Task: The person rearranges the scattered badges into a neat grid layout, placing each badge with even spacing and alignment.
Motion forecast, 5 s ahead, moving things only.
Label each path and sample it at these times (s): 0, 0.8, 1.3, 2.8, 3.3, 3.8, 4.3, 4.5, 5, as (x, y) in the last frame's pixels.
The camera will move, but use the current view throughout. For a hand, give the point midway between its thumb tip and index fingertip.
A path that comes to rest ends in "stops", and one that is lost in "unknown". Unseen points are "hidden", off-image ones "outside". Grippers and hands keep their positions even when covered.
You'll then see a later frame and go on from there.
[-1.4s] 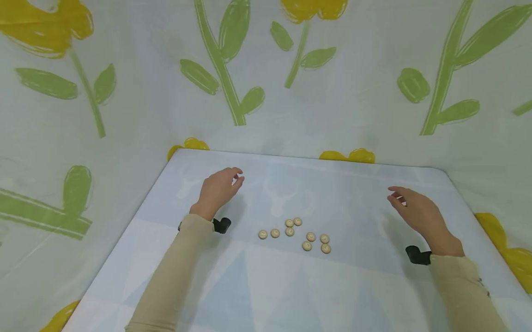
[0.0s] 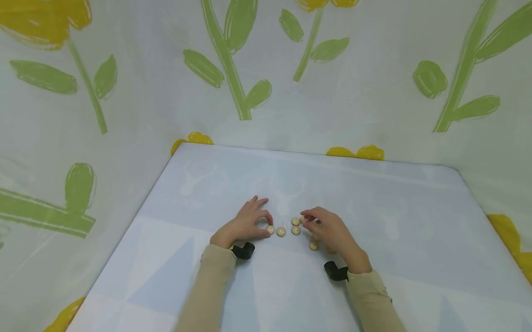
round cream badge: (281, 231) (280, 231) (280, 232) (292, 212) (286, 208) (283, 210) stops
right hand: (301, 222) (281, 233) (279, 235) (289, 214) (284, 209) (280, 211) stops

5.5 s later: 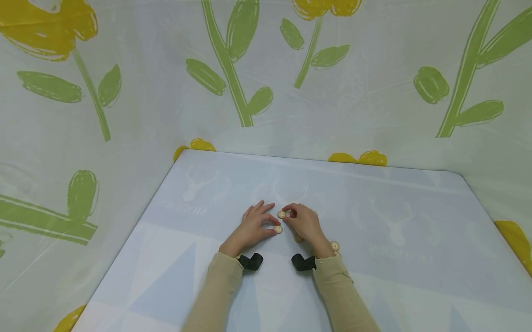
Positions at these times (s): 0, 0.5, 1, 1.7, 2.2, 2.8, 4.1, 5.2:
right hand: (282, 215) (281, 214) (280, 214) (281, 214) (281, 213) (288, 205) (307, 222) (308, 233)

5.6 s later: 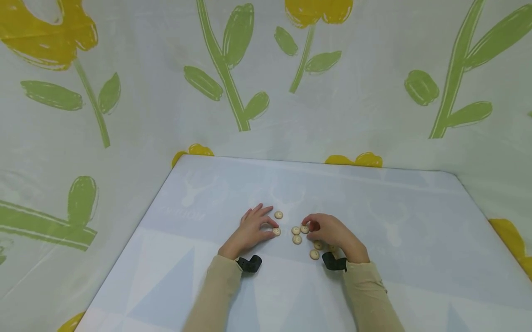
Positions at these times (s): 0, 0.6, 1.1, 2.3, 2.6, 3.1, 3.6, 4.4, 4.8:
round cream badge: (304, 230) (305, 230) (306, 230) (308, 223) (306, 221) (297, 217) (291, 212) (285, 206) (282, 204)
right hand: (305, 232) (304, 233) (305, 232) (307, 225) (305, 222) (296, 218) (290, 213) (284, 207) (280, 205)

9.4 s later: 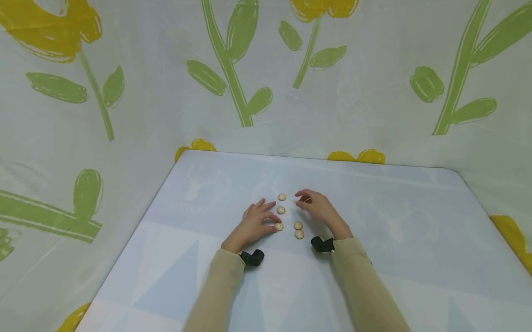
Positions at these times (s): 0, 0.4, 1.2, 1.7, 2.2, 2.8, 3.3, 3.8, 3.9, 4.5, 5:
right hand: (294, 201) (297, 206) (299, 219) (297, 225) (296, 228) (296, 229) (299, 226) (302, 223) stops

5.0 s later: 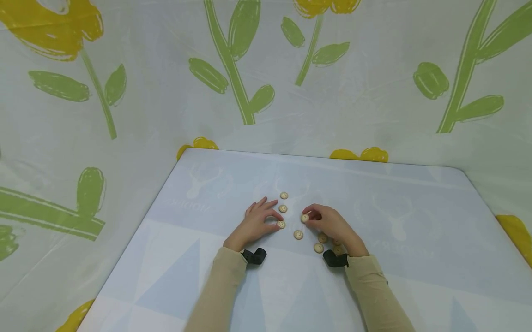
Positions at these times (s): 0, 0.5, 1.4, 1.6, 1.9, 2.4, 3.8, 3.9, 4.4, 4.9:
round cream badge: (305, 218) (305, 212) (304, 206) (304, 205) (303, 203) (302, 200) stops
right hand: (303, 220) (304, 214) (303, 208) (302, 206) (302, 204) (300, 201) stops

